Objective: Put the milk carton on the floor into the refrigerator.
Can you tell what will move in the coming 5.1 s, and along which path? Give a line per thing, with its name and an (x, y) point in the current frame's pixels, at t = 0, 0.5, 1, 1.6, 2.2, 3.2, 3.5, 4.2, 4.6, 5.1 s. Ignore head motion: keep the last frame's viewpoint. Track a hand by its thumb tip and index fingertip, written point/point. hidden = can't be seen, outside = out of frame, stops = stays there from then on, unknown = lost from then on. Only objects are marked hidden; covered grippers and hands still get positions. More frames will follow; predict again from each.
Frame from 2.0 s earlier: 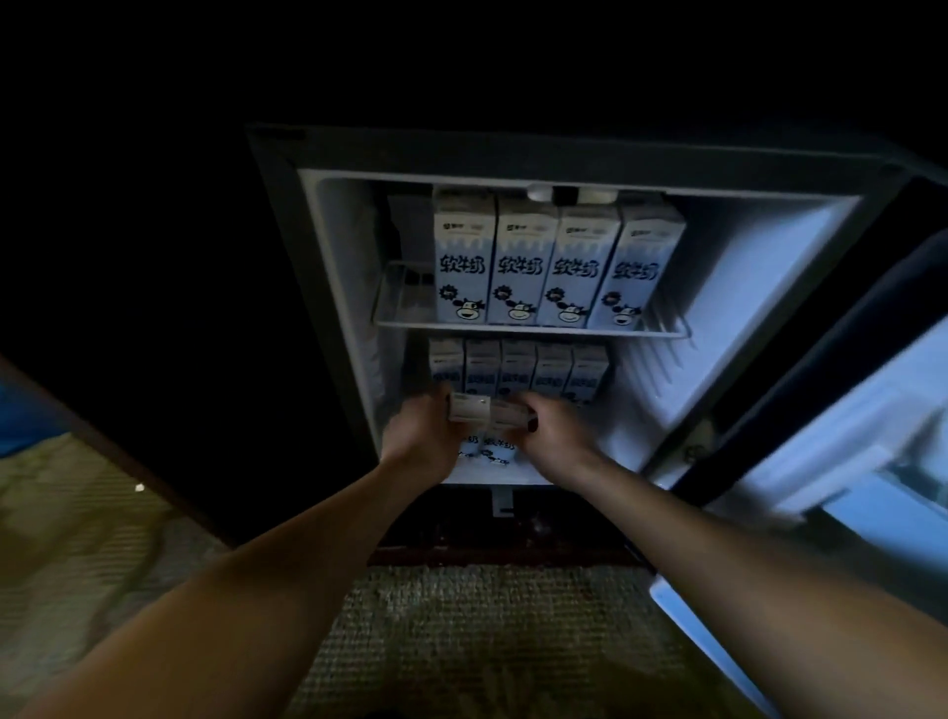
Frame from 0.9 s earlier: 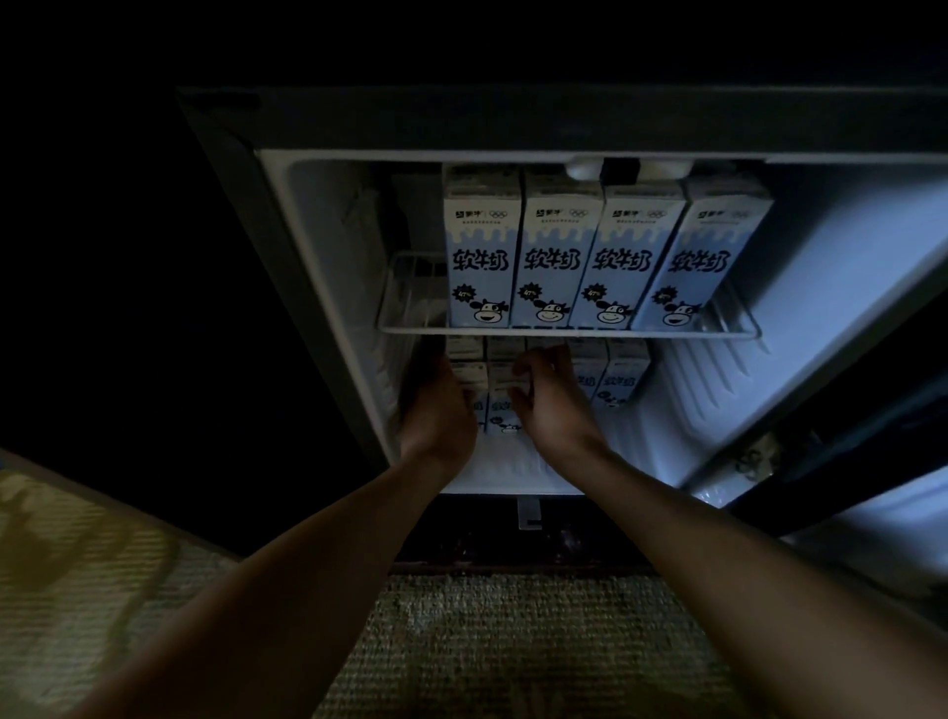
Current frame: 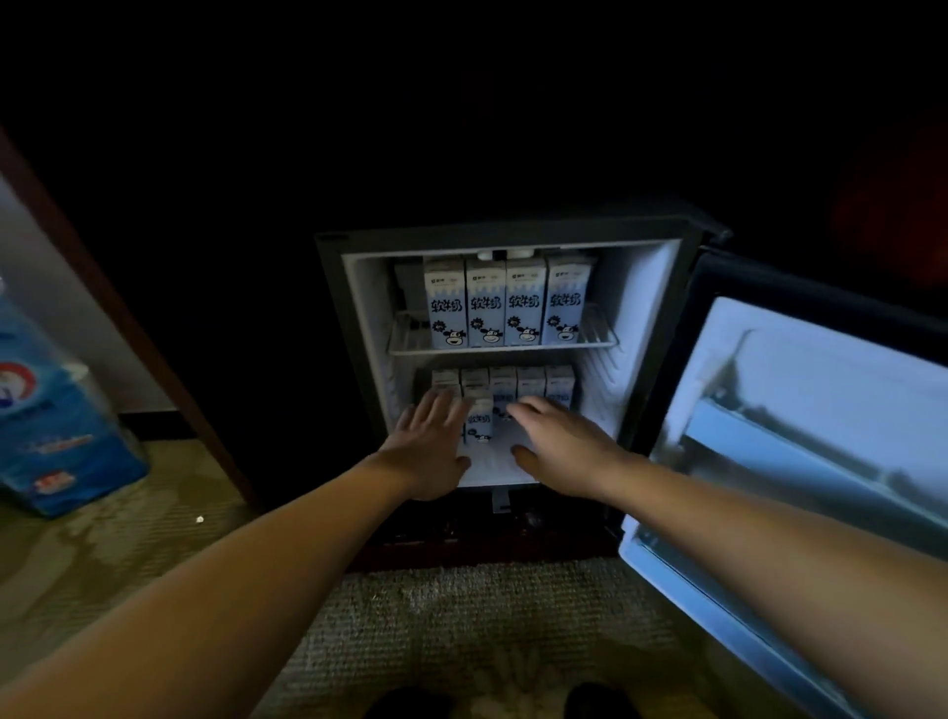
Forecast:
blue and white milk carton: hidden hidden outside outside outside outside outside outside outside (528, 434)
blue and white milk carton: hidden hidden outside outside outside outside outside outside outside (570, 435)
left hand: (472, 452)/(468, 385) (837, 528)/(830, 378) outside outside outside outside outside outside outside (522, 423)/(520, 393)
right hand: (510, 442)/(505, 399) (850, 575)/(811, 471) outside outside outside outside outside outside outside (576, 440)/(575, 422)

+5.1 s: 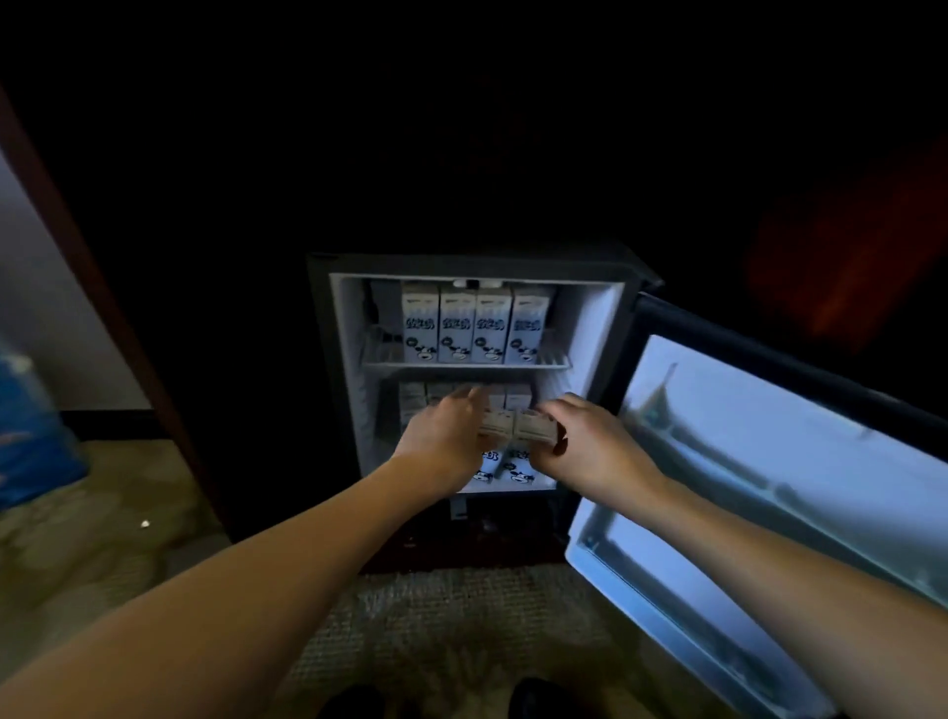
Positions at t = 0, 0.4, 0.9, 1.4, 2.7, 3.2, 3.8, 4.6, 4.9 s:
blue and white milk carton: (492, 443) (485, 425) (479, 420) (471, 427) (462, 415) stops
blue and white milk carton: (527, 445) (510, 428) (499, 420) stops
left hand: (486, 433)/(486, 406) (472, 420)/(477, 401) (473, 408)/(472, 382) (461, 418)/(465, 377) (490, 433)/(481, 378) (912, 548)/(884, 443) outside outside outside
right hand: (533, 450)/(533, 434) (504, 433)/(507, 421) (518, 412)/(508, 401) (509, 407)/(497, 399) (547, 423)/(544, 378) outside outside outside outside

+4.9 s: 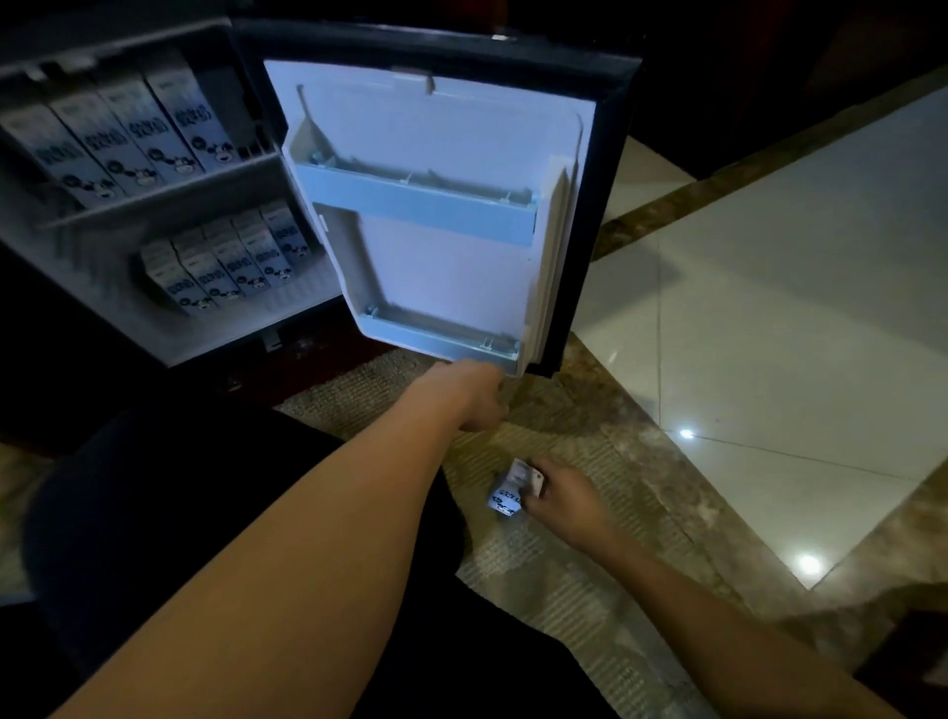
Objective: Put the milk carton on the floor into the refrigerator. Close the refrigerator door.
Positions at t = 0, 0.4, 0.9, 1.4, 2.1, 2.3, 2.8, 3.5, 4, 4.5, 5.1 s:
blue and white milk carton: (515, 486) (549, 370) (336, 194) (210, 236) (272, 237) (280, 241) (284, 241) stops
left hand: (502, 405)/(497, 381) (520, 410)/(529, 363) (358, 243)/(330, 216) (228, 255)/(208, 250) (247, 258)/(240, 218) (254, 257)/(248, 216) (252, 259)/(248, 217) (238, 276)/(238, 228) (192, 260)/(181, 203) (234, 198)/(214, 93) (457, 112)/outside
right hand: (526, 495)/(525, 483) (562, 387)/(559, 345) (376, 198)/(353, 161) (197, 223)/(193, 205) (279, 226)/(273, 217) (286, 228)/(279, 213) (283, 222)/(272, 212) (273, 238)/(262, 209) (221, 217)/(227, 214) (263, 133)/(256, 107) (450, 112)/outside

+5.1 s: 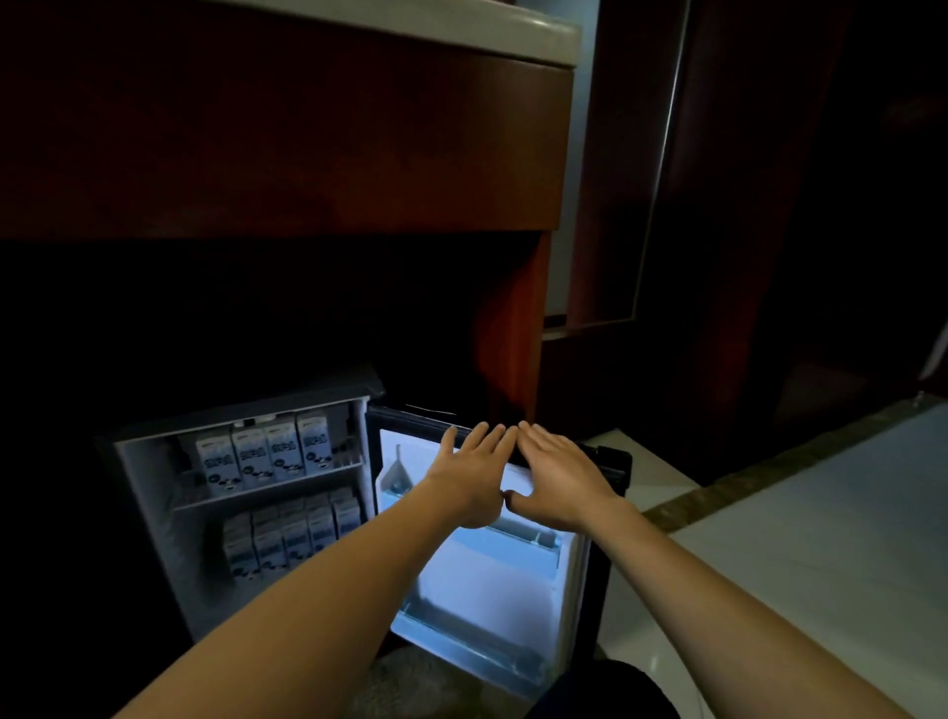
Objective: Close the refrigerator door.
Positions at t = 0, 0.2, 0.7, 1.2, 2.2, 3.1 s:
black mini refrigerator door: (489, 549) (489, 549) (453, 588) (401, 623) (306, 552) (308, 524)
left hand: (504, 486)/(510, 420) (502, 495)/(501, 427) (452, 505)/(460, 447) (353, 523)/(376, 485) (177, 522)/(173, 444) (179, 499)/(165, 420)
right hand: (499, 489)/(513, 418) (503, 494)/(510, 419) (465, 541)/(462, 451) (348, 555)/(365, 479) (206, 511)/(191, 446) (207, 488)/(188, 417)

